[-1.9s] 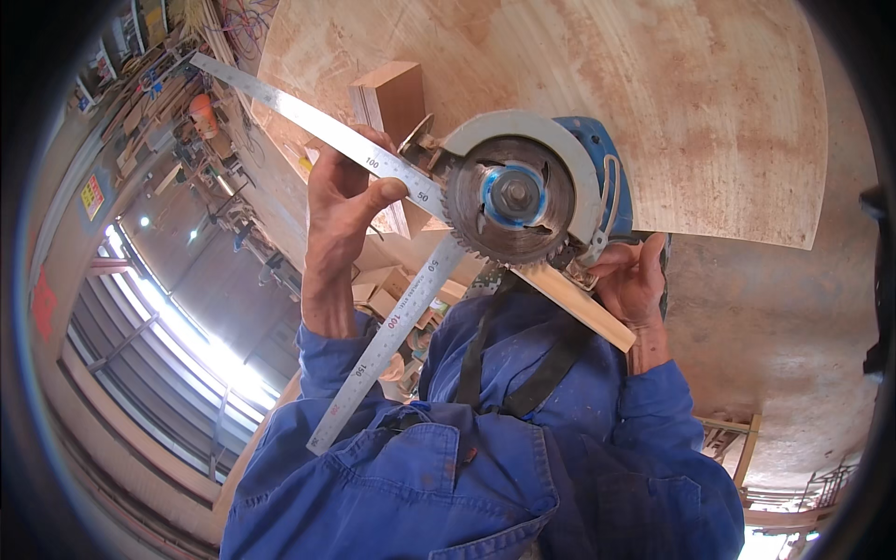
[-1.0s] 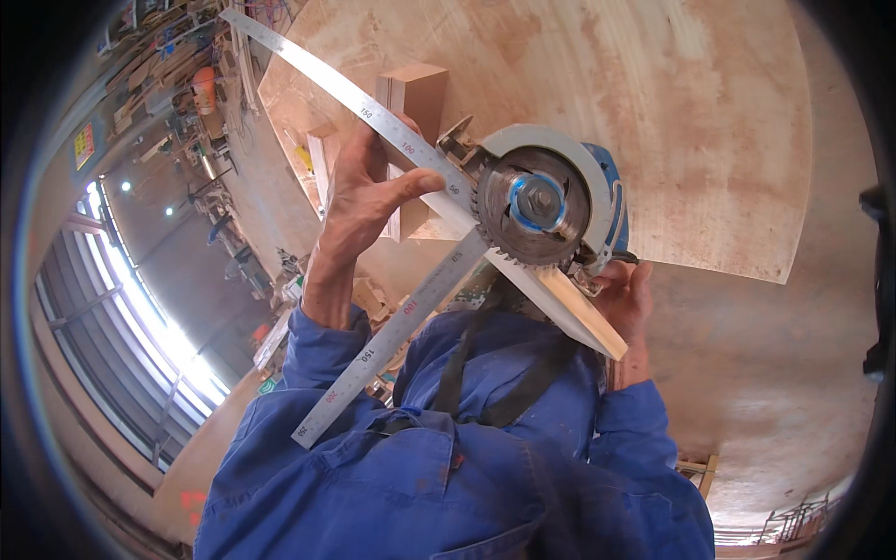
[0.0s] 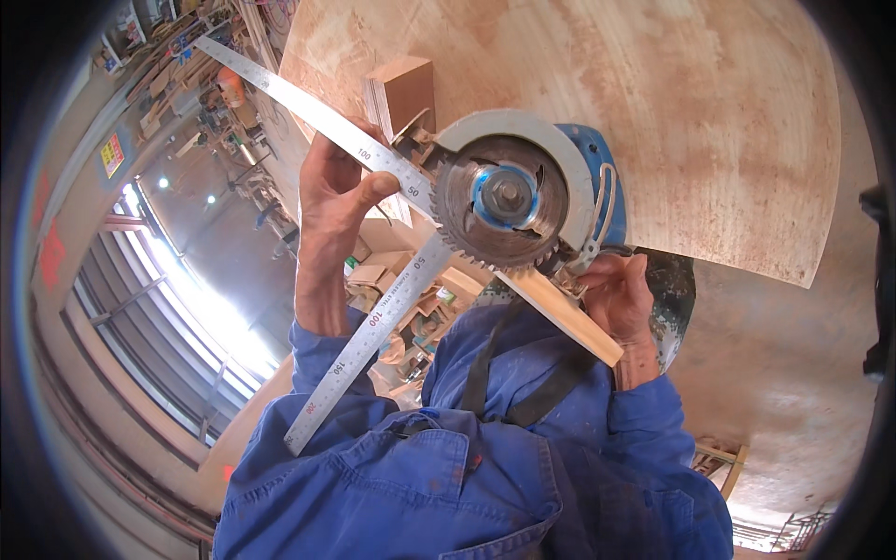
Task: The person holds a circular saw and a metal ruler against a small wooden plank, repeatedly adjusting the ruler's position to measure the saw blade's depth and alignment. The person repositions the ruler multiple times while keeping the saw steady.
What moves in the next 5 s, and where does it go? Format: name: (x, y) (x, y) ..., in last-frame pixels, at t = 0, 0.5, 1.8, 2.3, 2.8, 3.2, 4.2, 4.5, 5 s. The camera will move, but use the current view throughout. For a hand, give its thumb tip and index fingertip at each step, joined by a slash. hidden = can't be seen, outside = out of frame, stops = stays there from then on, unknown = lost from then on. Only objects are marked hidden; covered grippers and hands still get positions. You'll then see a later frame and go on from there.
right hand: (645, 262)/(584, 259) (643, 254)/(578, 250) (628, 242)/(577, 245) (633, 250)/(582, 239) (635, 251)/(585, 249) (643, 247)/(579, 261) (639, 274)/(577, 245) (644, 247)/(571, 265) (641, 227)/(567, 269)

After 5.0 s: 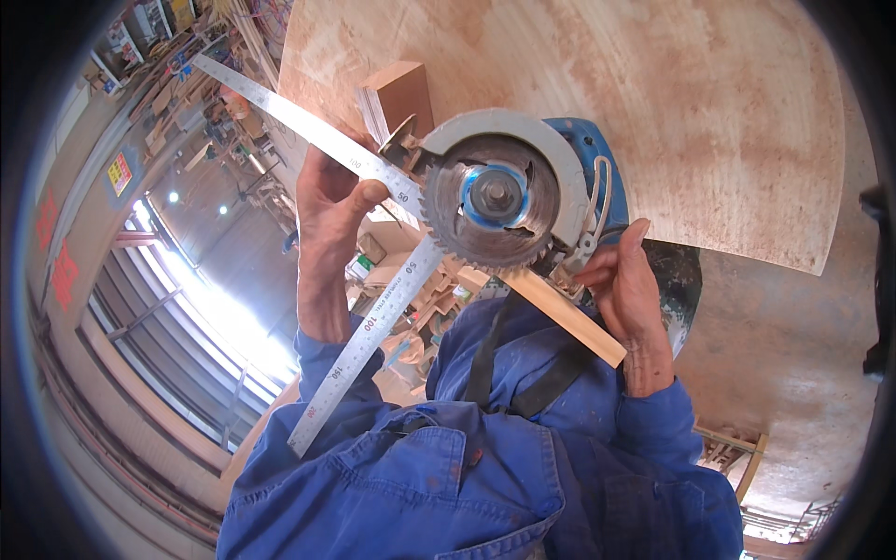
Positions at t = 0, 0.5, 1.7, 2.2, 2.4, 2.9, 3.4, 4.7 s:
right hand: (643, 219)/(571, 266) (654, 228)/(576, 270) (648, 226)/(578, 269) (647, 225)/(579, 269) (647, 226)/(579, 269) (646, 226)/(576, 268) (635, 219)/(570, 266) (633, 204)/(571, 269)

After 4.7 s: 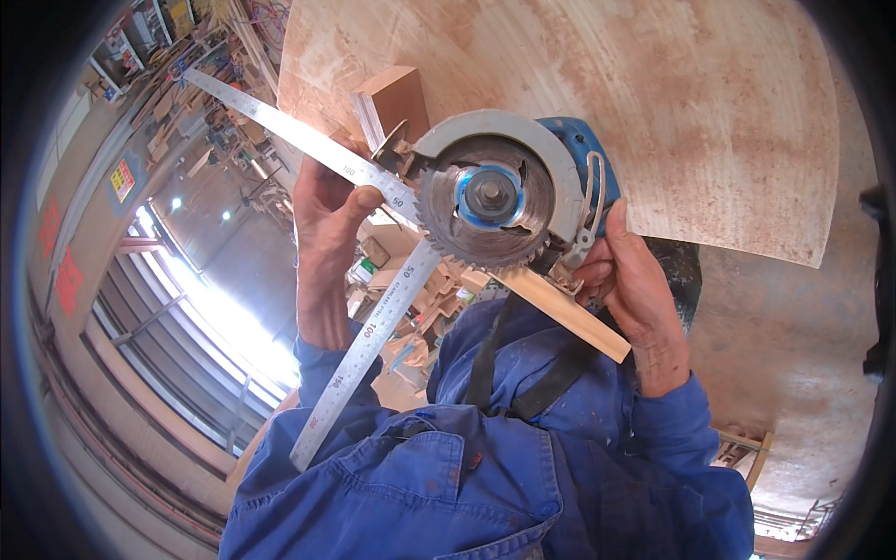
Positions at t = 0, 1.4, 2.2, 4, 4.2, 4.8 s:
blue circular saw: (508, 192) (495, 182) (512, 169) (545, 143) (542, 136) (529, 137)
L-shaped metal ruler: (351, 167) (349, 161) (339, 156) (233, 154) (221, 166) (194, 221)
small light wooden plank: (536, 290) (509, 275) (515, 258) (510, 197) (511, 194) (502, 198)
left hand: (374, 194)/(356, 143) (365, 186)/(362, 145) (379, 185)/(371, 148) (243, 140)/(238, 133) (219, 144)/(219, 130) (176, 227)/(174, 193)
right hand: (627, 201)/(567, 267) (588, 197)/(573, 199) (632, 193)/(620, 157) (609, 168)/(589, 177) (608, 166)/(587, 179) (603, 159)/(579, 182)

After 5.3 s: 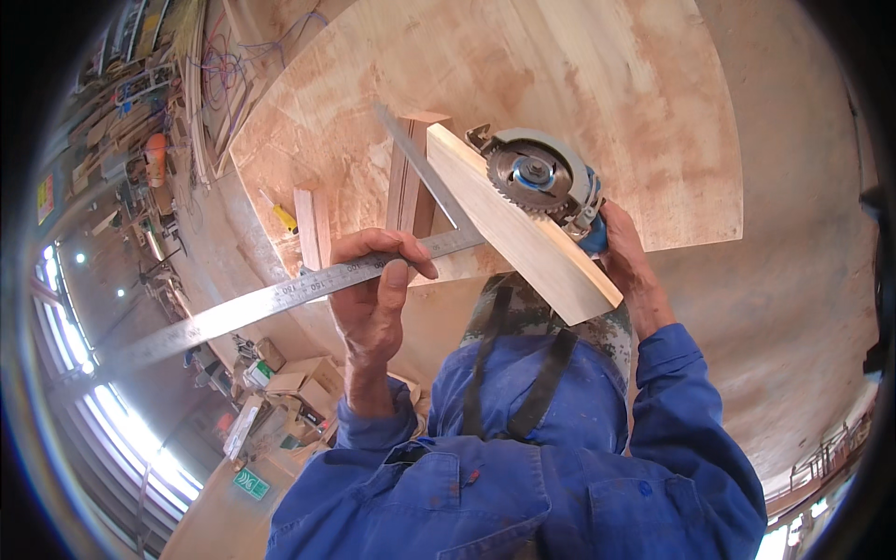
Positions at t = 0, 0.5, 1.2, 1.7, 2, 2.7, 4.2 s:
blue circular saw: (542, 178) (541, 179) (542, 179) (535, 191) (531, 211) (527, 222) (536, 198)
L-shaped metal ruler: (326, 280) (354, 267) (404, 304) (349, 293) (336, 251) (378, 257) (448, 294)
small light wooden plank: (518, 232) (518, 238) (526, 254) (505, 241) (514, 268) (536, 289) (527, 267)
left hand: (402, 267)/(395, 236) (428, 246)/(415, 223) (475, 267)/(468, 255) (376, 277)/(370, 255) (352, 235)/(355, 214) (379, 240)/(375, 224) (500, 263)/(482, 241)

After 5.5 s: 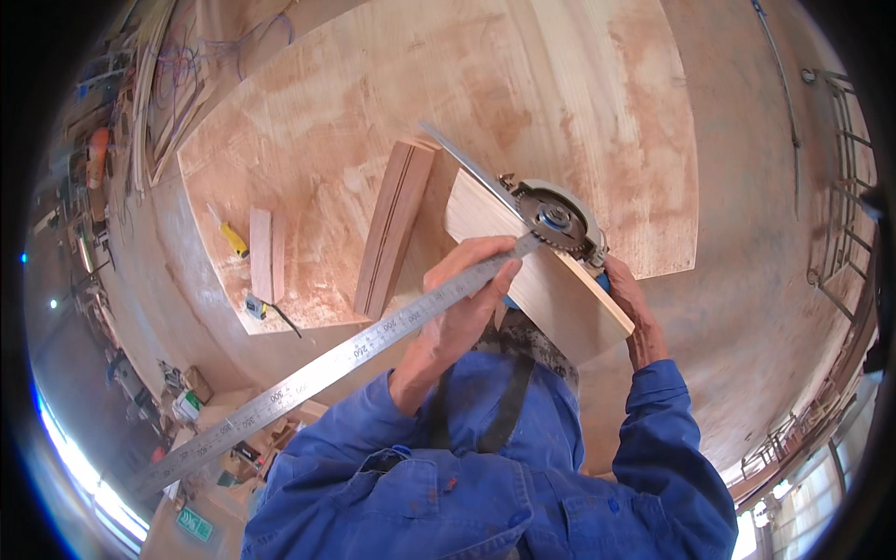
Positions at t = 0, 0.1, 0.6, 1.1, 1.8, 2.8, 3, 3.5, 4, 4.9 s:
blue circular saw: (559, 223) (558, 222) (559, 234) (511, 208) (488, 216) (486, 233) (485, 229) (485, 207) (462, 200) (482, 193)
L-shaped metal ruler: (392, 326) (396, 325) (456, 376) (408, 378) (379, 333) (394, 395) (380, 398) (342, 357) (365, 389) (358, 354)
small light wooden plank: (538, 280) (540, 280) (543, 291) (513, 275) (487, 279) (431, 254) (426, 251) (482, 286) (400, 223) (431, 236)
left hand: (514, 263)/(509, 241) (515, 261)/(510, 239) (541, 289)/(537, 264) (494, 261)/(484, 242) (462, 253)/(453, 235) (469, 308)/(456, 282) (466, 298)/(455, 275) (463, 267)/(455, 242) (472, 266)/(458, 237) (392, 195)/(392, 158)
right hand: (601, 247)/(583, 254) (599, 252)/(583, 260) (603, 253)/(582, 254) (550, 246)/(531, 251) (541, 236)/(524, 245) (520, 318)/(521, 274) (516, 316)/(518, 272) (530, 279)/(530, 242) (477, 268)/(468, 236) (482, 252)/(473, 231)

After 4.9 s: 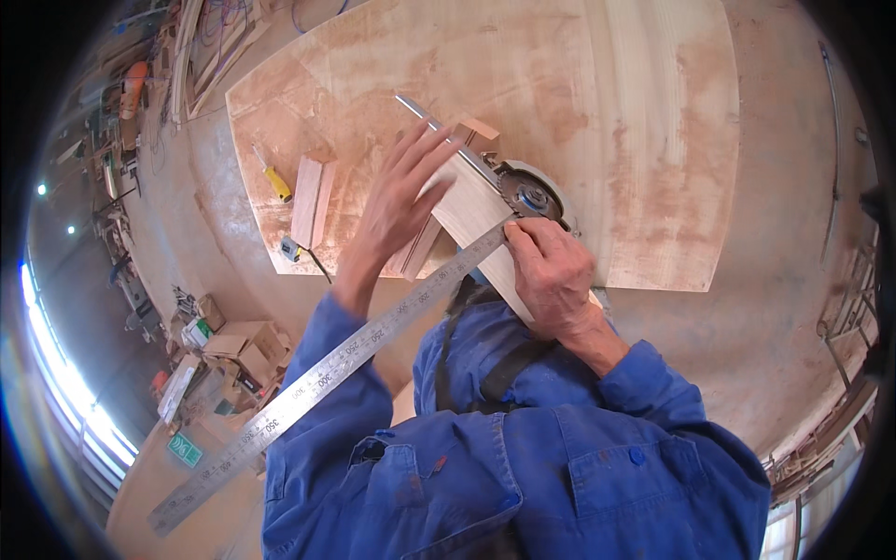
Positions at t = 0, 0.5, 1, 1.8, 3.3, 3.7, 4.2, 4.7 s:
blue circular saw: (533, 195) (537, 195) (536, 193) (536, 195) (540, 195) (538, 198) (529, 210) (519, 227)
L-shaped metal ruler: (400, 316) (394, 324) (424, 325) (444, 305) (438, 291) (421, 338) (316, 236) (374, 208)
small light wooden plank: (482, 224) (485, 223) (483, 219) (492, 222) (512, 240) (513, 242) (497, 253) (495, 279)
left hand: (451, 179)/(457, 146) (479, 163)/(478, 158) (480, 171)/(476, 159) (478, 175)/(473, 159) (466, 171)/(469, 146) (439, 228)/(447, 189) (411, 310)/(423, 327) (433, 315)/(447, 345)
right hand: (524, 247)/(520, 228) (525, 247)/(522, 230) (528, 244)/(525, 228) (529, 266)/(534, 243) (556, 260)/(565, 243) (558, 258)/(561, 247) (552, 266)/(559, 253) (527, 286)/(535, 266)

